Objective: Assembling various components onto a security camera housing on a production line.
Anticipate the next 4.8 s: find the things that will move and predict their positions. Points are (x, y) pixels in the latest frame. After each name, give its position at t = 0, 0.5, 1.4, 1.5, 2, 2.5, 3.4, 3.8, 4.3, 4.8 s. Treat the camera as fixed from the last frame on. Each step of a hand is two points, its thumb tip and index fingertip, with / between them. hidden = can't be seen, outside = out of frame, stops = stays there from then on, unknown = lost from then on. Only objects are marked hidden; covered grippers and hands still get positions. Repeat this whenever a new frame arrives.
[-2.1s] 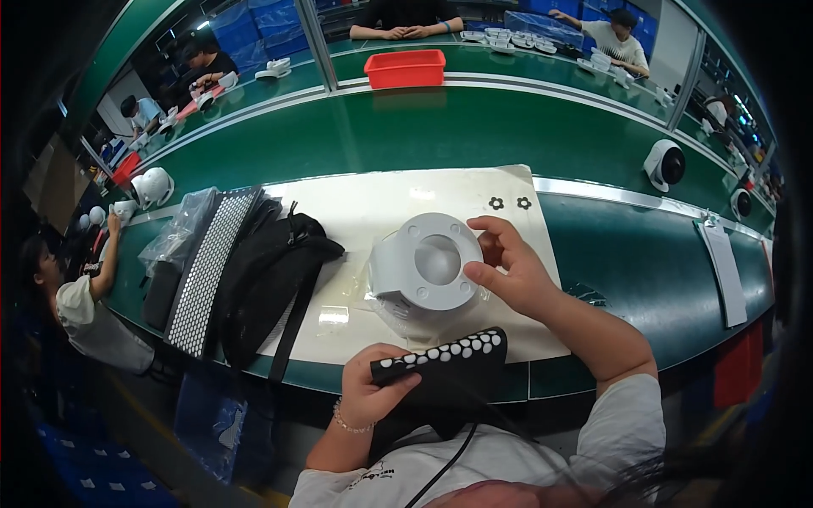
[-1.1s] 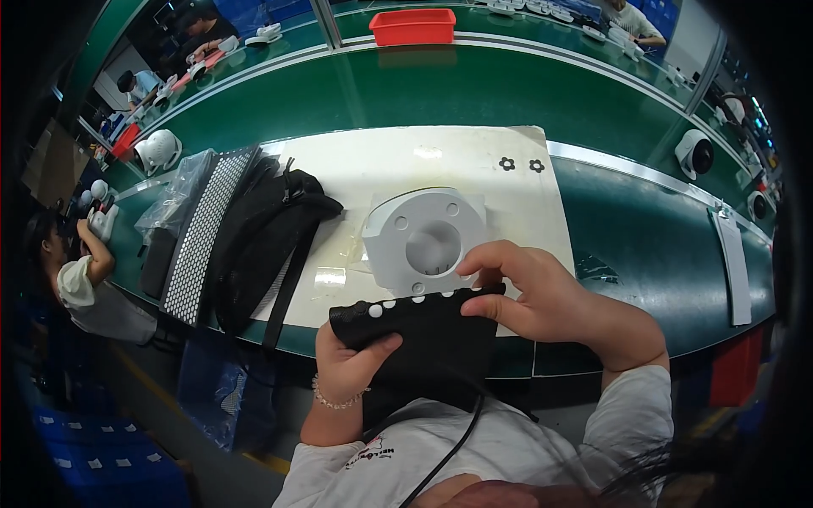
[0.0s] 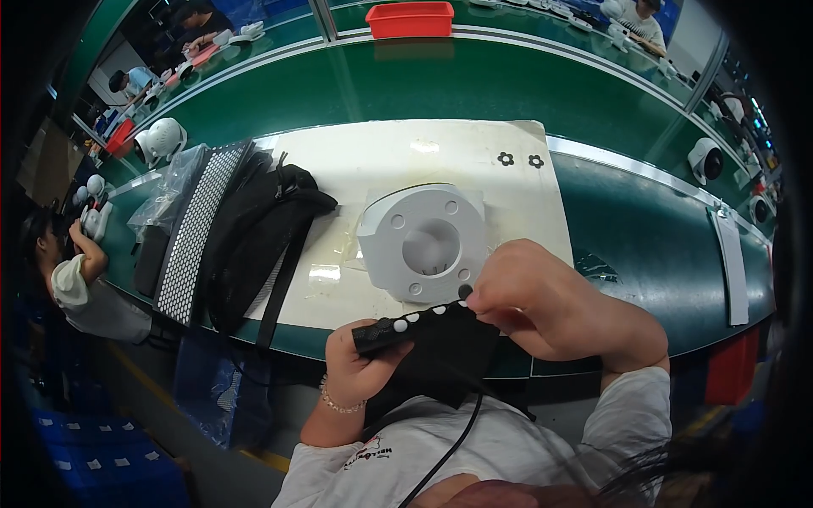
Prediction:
white security camera: (423, 239) (423, 239) (417, 239) (418, 240) (391, 242) (398, 245) (399, 247) (406, 243) stops
black sheet of adhesive pads: (428, 338) (437, 329) (460, 330) (464, 331) (459, 332) (453, 334) (450, 333) (440, 334) (464, 327) (467, 324)
round black rubber pad: hidden hidden (453, 166) (436, 172) (420, 205) (413, 219) stops
left hand: (406, 342)/(400, 331) (412, 343)/(404, 337) (428, 341)/(434, 322) (429, 341)/(436, 322) (432, 343)/(438, 324) (424, 338)/(435, 322) (422, 341)/(431, 321) (425, 336)/(430, 319) stops
right hand: (491, 317)/(469, 301) (488, 358)/(438, 350) (466, 234)/(422, 188) (452, 223)/(423, 183) (440, 253)/(409, 223) (442, 294)/(441, 292) (466, 302)/(445, 289) (455, 346)/(448, 337) (482, 284)/(485, 272) (484, 275)/(488, 232)

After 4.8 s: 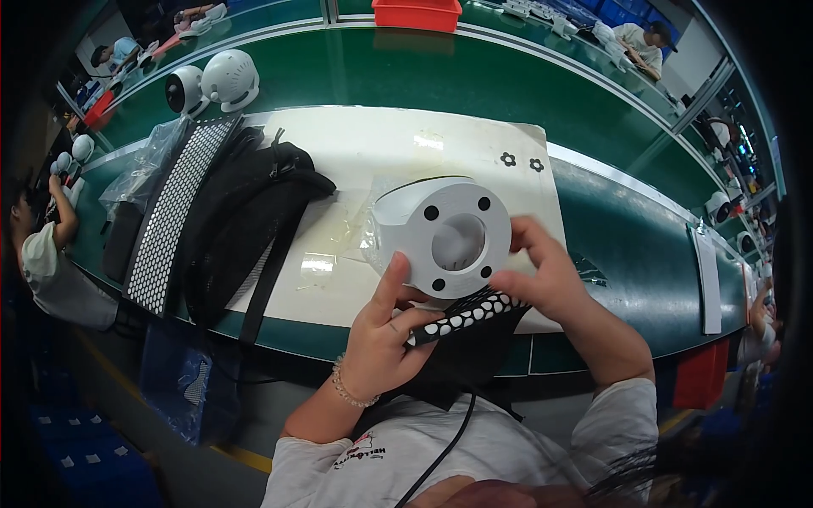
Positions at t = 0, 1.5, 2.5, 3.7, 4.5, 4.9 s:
white security camera: (442, 236) (704, 169) stops
right hand: (497, 274)/(496, 232) (538, 151)/(540, 133) (530, 151)/(533, 125) stops

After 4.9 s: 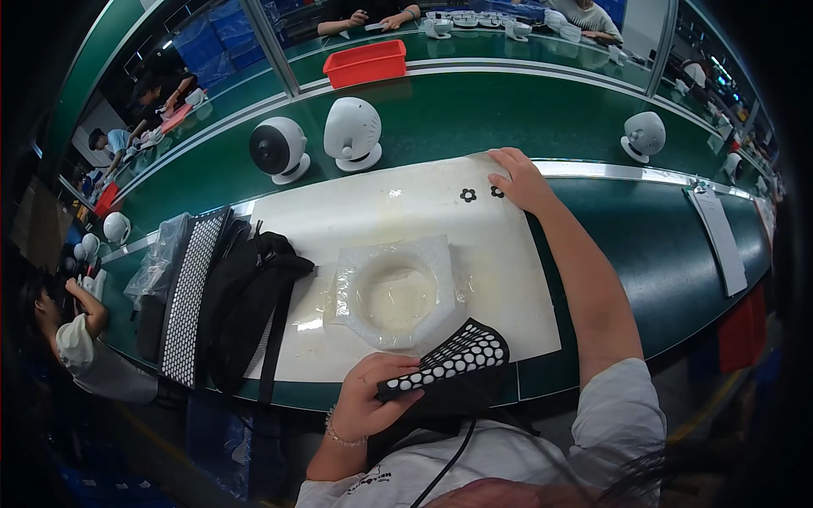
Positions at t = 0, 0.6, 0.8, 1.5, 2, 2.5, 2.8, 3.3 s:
white security camera: (352, 132) (352, 132) (352, 132) (410, 121) (387, 171) (386, 288) stops
black sheet of adhesive pads: (455, 362) (455, 363) (458, 363) (459, 367) (458, 364) (438, 369) (415, 379) (406, 382)
right hand: (493, 177)/(493, 153) (491, 173)/(498, 162) (489, 171)/(498, 163) (390, 173)/(400, 148) (409, 148)/(417, 130) (437, 306)/(431, 267) (437, 373)/(432, 363) (426, 382)/(419, 370)

